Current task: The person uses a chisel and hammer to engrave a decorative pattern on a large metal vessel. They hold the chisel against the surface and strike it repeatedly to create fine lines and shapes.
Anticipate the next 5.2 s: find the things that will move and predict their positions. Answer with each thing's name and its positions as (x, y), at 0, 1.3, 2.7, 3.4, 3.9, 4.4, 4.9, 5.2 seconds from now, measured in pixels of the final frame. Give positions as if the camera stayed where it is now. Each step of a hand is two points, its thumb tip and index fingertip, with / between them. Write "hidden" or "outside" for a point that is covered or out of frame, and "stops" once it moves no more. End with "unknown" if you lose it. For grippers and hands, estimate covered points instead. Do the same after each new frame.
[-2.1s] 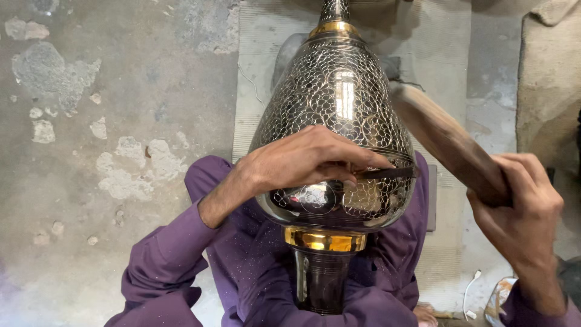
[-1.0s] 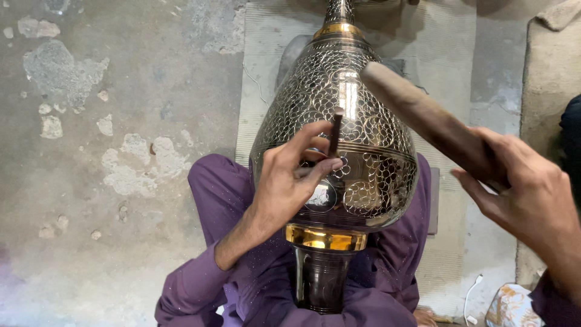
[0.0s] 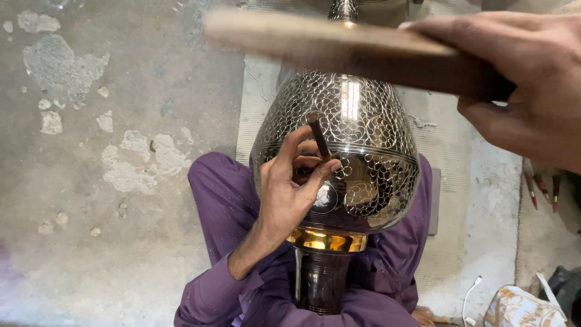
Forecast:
dark metal chisel: (320, 140) (388, 180) (307, 138) (306, 152) (390, 168) (390, 195) (384, 168) (365, 151)
wooden mallet stick: (363, 53) (519, 184) (331, 92) (336, 109) (445, 124) (533, 245) (532, 169) (429, 141)
left hand: (335, 164)/(321, 131) (357, 192)/(392, 172) (327, 161)/(307, 132) (326, 168)/(302, 144) (358, 182)/(391, 160) (354, 194)/(392, 184) (354, 186)/(385, 159) (349, 171)/(366, 139)
right hand: (466, 89)/(413, 29) (461, 199)/(472, 189) (413, 86)/(369, 51) (415, 96)/(377, 75) (454, 175)/(480, 151) (464, 212)/(490, 206) (454, 192)/(467, 189) (471, 182)/(477, 152)

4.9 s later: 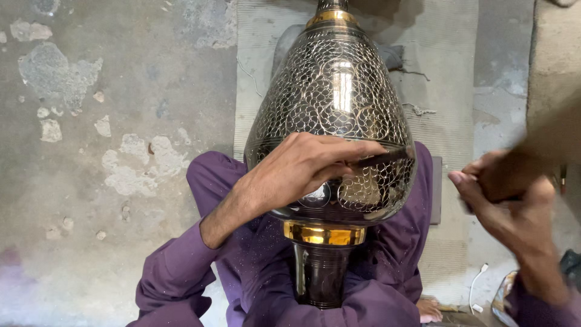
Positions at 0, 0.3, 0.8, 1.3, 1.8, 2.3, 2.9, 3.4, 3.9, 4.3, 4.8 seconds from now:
dark metal chisel: (381, 159) (361, 142) (315, 132) (326, 134) (360, 139) (391, 169) (392, 190) (385, 145) (396, 161) (391, 151) (355, 130)
wooden mallet stick: (536, 153) (428, 129) (441, 41) (379, 50) (438, 83) (534, 157) (532, 232) (467, 174) (527, 175) (467, 134) (428, 81)
left hand: (352, 179)/(382, 150) (345, 164)/(361, 130) (334, 157)/(313, 121) (338, 162)/(322, 123) (348, 164)/(361, 126) (361, 184)/(396, 160) (357, 187)/(393, 179) (359, 167)/(387, 134) (358, 174)/(399, 154) (357, 168)/(393, 140) (344, 156)/(353, 120)
right hand: (455, 180)/(469, 176) (473, 169)/(478, 137) (456, 93)/(440, 34) (439, 97)/(410, 35) (462, 142)/(470, 96) (471, 182)/(490, 181) (468, 198)/(492, 196) (452, 200)/(477, 185) (461, 188)/(494, 161) (488, 167)/(510, 143) (481, 121)/(482, 80)

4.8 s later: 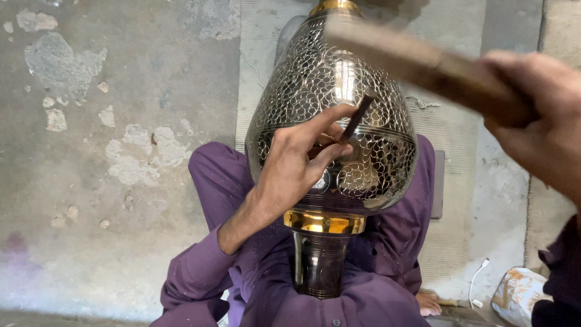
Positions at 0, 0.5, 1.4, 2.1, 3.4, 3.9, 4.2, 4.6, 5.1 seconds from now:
dark metal chisel: (356, 120) (318, 120) (335, 121) (365, 130) (392, 170) (385, 184) (383, 194) (387, 124) (401, 162)
wooden mallet stick: (431, 71) (390, 90) (367, 47) (526, 76) (457, 171) (473, 195) (526, 271) (449, 146) (524, 160)
left hand: (345, 146)/(355, 110) (338, 145)/(318, 109) (343, 151)/(333, 111) (351, 160)/(363, 118) (354, 181)/(392, 165) (346, 172)/(391, 170) (334, 168)/(386, 177) (364, 150)/(389, 114) (363, 166)/(402, 152)
right hand: (484, 112)/(486, 69) (459, 108)/(418, 71) (466, 88)/(436, 36) (483, 133)/(500, 87) (457, 197)/(482, 182) (453, 201)/(486, 191) (449, 206)/(470, 205) (444, 201)/(472, 166) (466, 196)/(497, 185)

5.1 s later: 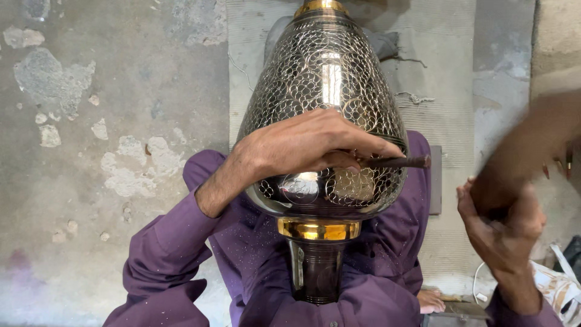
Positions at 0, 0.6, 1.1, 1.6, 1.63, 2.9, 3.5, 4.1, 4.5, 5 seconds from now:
dark metal chisel: (396, 163) (384, 138) (344, 118) (315, 122) (314, 123) (345, 126) (376, 137) (386, 155) (386, 167) (377, 127)
wooden mallet stick: (522, 153) (508, 109) (419, 48) (390, 69) (390, 70) (388, 90) (494, 93) (464, 154) (521, 180) (455, 139)
left hand: (358, 168)/(396, 153) (353, 162)/(380, 131) (339, 144)/(345, 111) (333, 144)/(314, 110) (333, 145)/(313, 112) (342, 153)/(340, 112) (353, 165)/(372, 128) (354, 177)/(385, 149) (356, 178)/(388, 158) (357, 150)/(379, 114)
right hand: (465, 191)/(496, 179) (496, 164)/(534, 125) (490, 105)/(472, 43) (468, 99)/(438, 44) (465, 101)/(434, 51) (481, 112)/(444, 56) (472, 142)/(501, 104) (461, 186)/(479, 154) (463, 178)/(486, 165) (460, 181)/(480, 157)

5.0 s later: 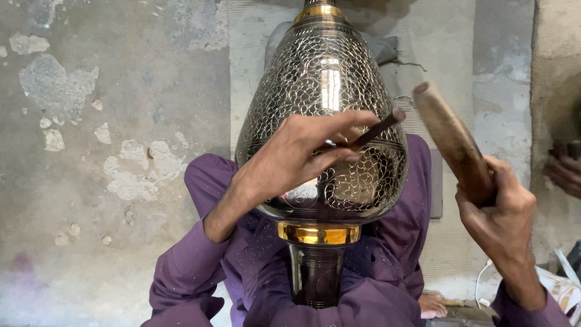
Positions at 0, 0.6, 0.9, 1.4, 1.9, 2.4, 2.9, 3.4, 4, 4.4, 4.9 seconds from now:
dark metal chisel: (376, 131) (397, 164) (395, 154) (362, 122) (325, 120) (311, 126) (319, 124) (345, 119) (363, 125) (374, 138) (377, 151)
wooden mallet stick: (456, 143) (531, 176) (458, 144) (431, 86) (374, 74) (370, 49) (346, 44) (438, 69) (419, 86) (465, 123) (428, 136)
left hand: (357, 154)/(378, 118) (362, 171)/(399, 156) (358, 169)/(395, 148) (346, 153)/(353, 117) (334, 146)/(323, 115) (333, 149)/(311, 121) (335, 148)/(320, 118) (345, 151)/(342, 111) (349, 160)/(356, 117) (353, 167)/(368, 127) (350, 178)/(377, 144)
right hand: (461, 184)/(481, 161) (471, 190)/(518, 158) (476, 184)/(492, 154) (493, 126)/(483, 75) (470, 85)/(414, 32) (474, 74)/(421, 18) (454, 80)/(391, 25) (479, 115)/(447, 48) (477, 130)/(470, 81) (467, 157)/(472, 109) (470, 172)/(475, 146)

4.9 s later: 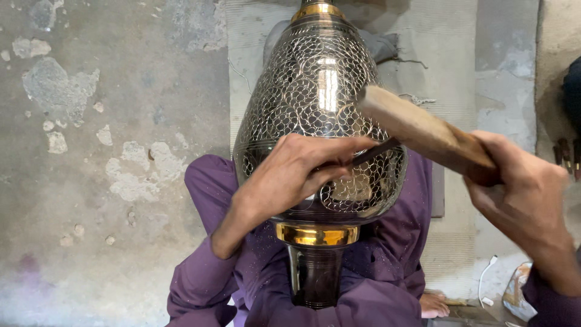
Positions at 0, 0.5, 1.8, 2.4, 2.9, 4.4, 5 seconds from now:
dark metal chisel: (376, 151) (360, 119) (366, 116) (327, 109) (308, 119) (328, 116) (344, 117)
wooden mallet stick: (428, 134) (463, 126) (544, 64) outside (343, 50) (432, 32) (407, 76)
left hand: (349, 178)/(375, 144) (348, 144)/(361, 110) (343, 143)/(361, 111) (335, 141)/(325, 104) (329, 144)/(309, 120) (336, 143)/(328, 111) (341, 146)/(339, 112)
right hand: (472, 171)/(477, 144) (453, 183)/(483, 144) (483, 126)/(509, 74) (470, 39)/outside (458, 64)/(392, 9) (480, 72)/(447, 6) (487, 103)/(459, 42)

